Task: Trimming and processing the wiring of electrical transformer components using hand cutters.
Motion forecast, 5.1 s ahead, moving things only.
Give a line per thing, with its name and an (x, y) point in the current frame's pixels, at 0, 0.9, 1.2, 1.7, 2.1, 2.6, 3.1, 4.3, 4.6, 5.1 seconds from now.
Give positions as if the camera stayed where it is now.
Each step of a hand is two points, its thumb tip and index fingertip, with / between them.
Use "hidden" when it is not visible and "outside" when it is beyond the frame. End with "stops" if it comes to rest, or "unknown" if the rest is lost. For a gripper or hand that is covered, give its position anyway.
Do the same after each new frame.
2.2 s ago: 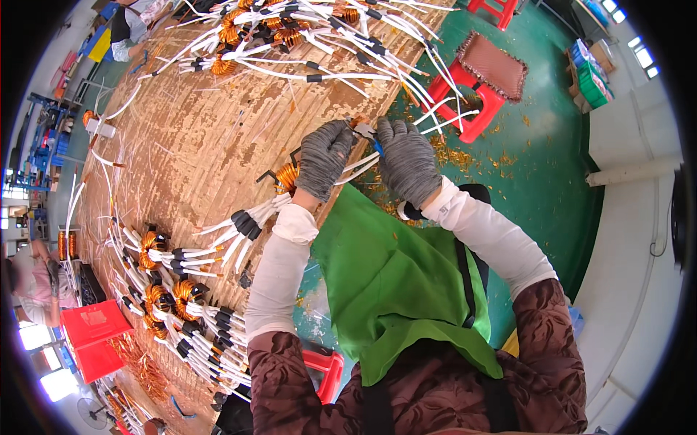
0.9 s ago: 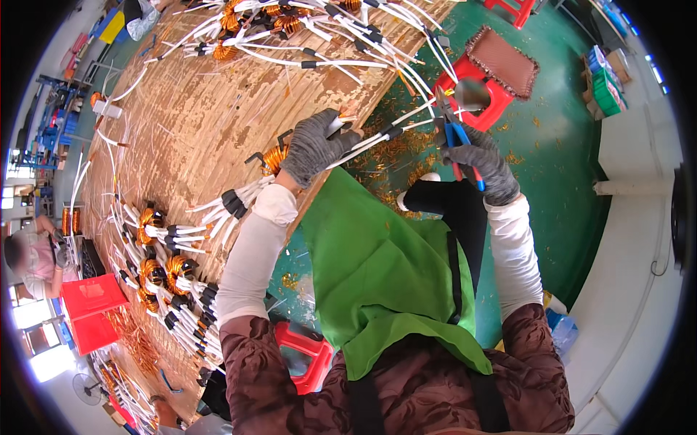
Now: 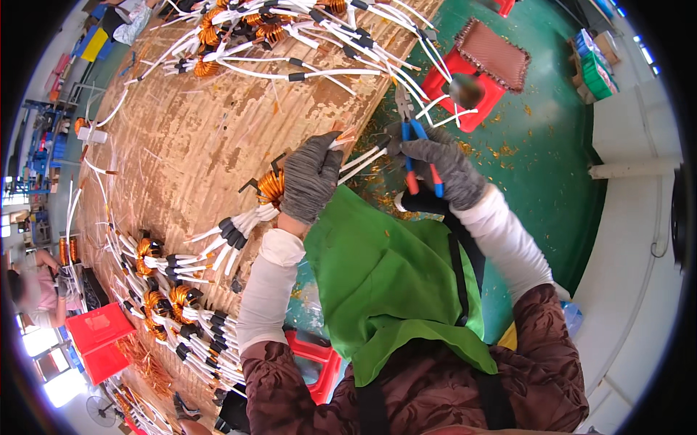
blue and red handled cutters: (413, 133) (351, 136) (413, 145) (425, 248) (425, 244) (424, 246) (428, 253) (426, 244) (428, 243) (420, 222)
copper coil with long white leads: (273, 187) (271, 187) (281, 183) (289, 183) (288, 187) outside outside stops
copper coil with white leads: (147, 256) (147, 256) (147, 256) (147, 256) (147, 256) (147, 256) (147, 256) (146, 244) (198, 188) (246, 189)
left hand: (342, 151)/(340, 136) (334, 146)/(331, 146) (353, 145)/(351, 121) (310, 209)/(272, 155) (301, 198)/(273, 143) outside (234, 102)/(224, 76) (184, 235)/(171, 238) (272, 172)/(247, 169) (341, 194)/(344, 175)
right hand: (404, 157)/(395, 141) (345, 144)/(346, 131) (413, 138)/(400, 122) (428, 253)/(416, 239) (424, 249)/(415, 240) (429, 241)/(419, 238) (436, 238)/(426, 235) (434, 235)/(422, 235) (431, 238)/(420, 235) (420, 242)/(416, 211)

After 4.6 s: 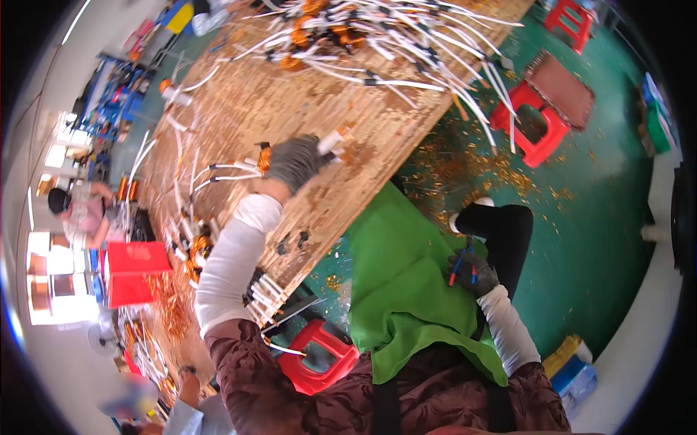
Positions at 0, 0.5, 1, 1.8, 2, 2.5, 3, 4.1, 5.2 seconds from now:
blue and red handled cutters: (465, 261) (460, 235) (438, 216) (425, 210) (430, 201) (433, 206) (479, 201) (421, 178) (434, 194)
copper coil with white leads: (268, 161) (311, 168) (309, 169) (311, 168) (310, 168) (311, 168) (316, 166) (307, 170) (310, 167)
left hand: (336, 161)/(314, 154) (391, 189)/(396, 173) (405, 182)/(409, 176) (409, 177)/(409, 170) (404, 175)/(405, 173) (417, 186)/(415, 173) (420, 184)/(416, 172) (400, 163)/(401, 157) (423, 183)/(416, 170)
right hand: (469, 256)/(460, 252) (456, 253)/(458, 224) (434, 236)/(445, 205) (423, 228)/(418, 202) (432, 214)/(433, 179) (436, 222)/(430, 194) (468, 217)/(470, 198) (431, 194)/(433, 161) (435, 218)/(425, 192)

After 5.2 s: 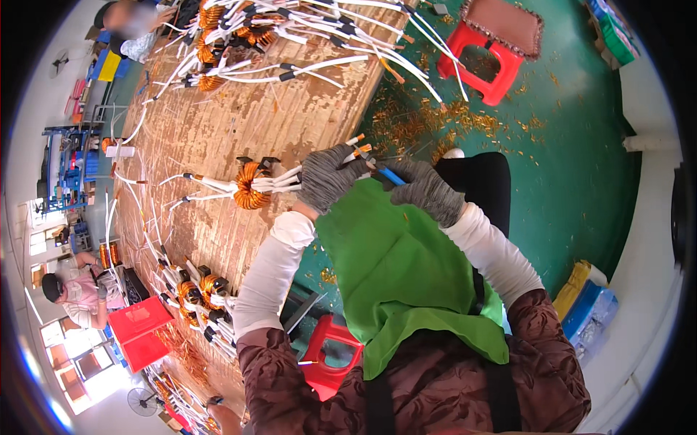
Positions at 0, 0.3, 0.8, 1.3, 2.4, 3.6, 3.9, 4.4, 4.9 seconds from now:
blue and red handled cutters: (388, 174) (430, 156) (412, 164) (374, 151) (384, 162) (440, 174) (409, 179) (424, 169) (433, 180)
copper coil with white leads: (253, 185) (255, 184) (254, 184) (251, 187) (253, 183) (250, 194) (242, 195) (244, 197) (248, 176)
left hand: (373, 165)/(363, 152) (378, 171)/(366, 152) (356, 148)/(349, 140) (345, 144)/(345, 137) (362, 150)/(356, 143) (378, 162)/(361, 127) (398, 169)/(401, 164) (300, 148)/(299, 138) (333, 142)/(332, 139)
right hand: (395, 199)/(379, 173) (419, 170)/(416, 149) (415, 186)/(412, 151) (386, 161)/(377, 130) (390, 183)/(372, 162) (453, 199)/(420, 174) (434, 210)/(388, 195) (419, 197)/(413, 178) (428, 194)/(428, 180)

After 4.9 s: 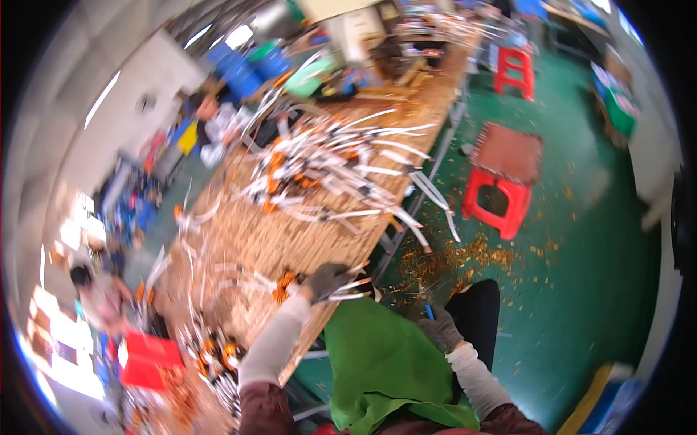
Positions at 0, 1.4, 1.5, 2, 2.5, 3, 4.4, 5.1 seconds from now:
blue and red handled cutters: (428, 310) (383, 274) (384, 274) (380, 277) (379, 281) (414, 261) (417, 340) (434, 334)
copper coil with white leads: (286, 286) (288, 290) (289, 289) (290, 289) (289, 289) (288, 288) (298, 294) (292, 307)
left hand: (352, 275)/(352, 273) (353, 271)/(359, 264) (356, 271)/(360, 264) (357, 272)/(359, 266) (357, 274)/(359, 266) (355, 266)/(357, 258) (293, 293)/(301, 271) (293, 311)/(296, 293)
right hand: (422, 321)/(426, 310) (395, 291)/(397, 255) (396, 291)/(397, 255) (390, 292)/(394, 257) (386, 297)/(389, 269) (409, 284)/(403, 261) (411, 338)/(409, 334) (429, 343)/(430, 332)

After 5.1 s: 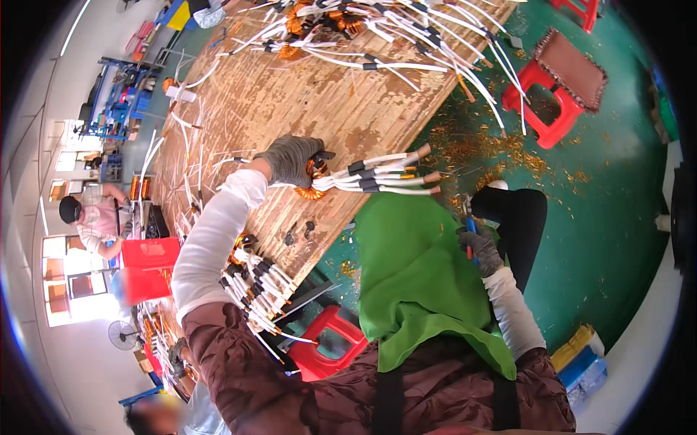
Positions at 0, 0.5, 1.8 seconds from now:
blue and red handled cutters: (469, 226) (473, 219) (432, 185)
copper coil with white leads: (309, 177) (318, 173) (325, 172)
left hand: (312, 183)/(316, 159) (329, 200)/(325, 177) (410, 165)/(415, 156)
right hand: (464, 236)/(464, 222) (466, 230)/(466, 218) (436, 196)/(444, 165)

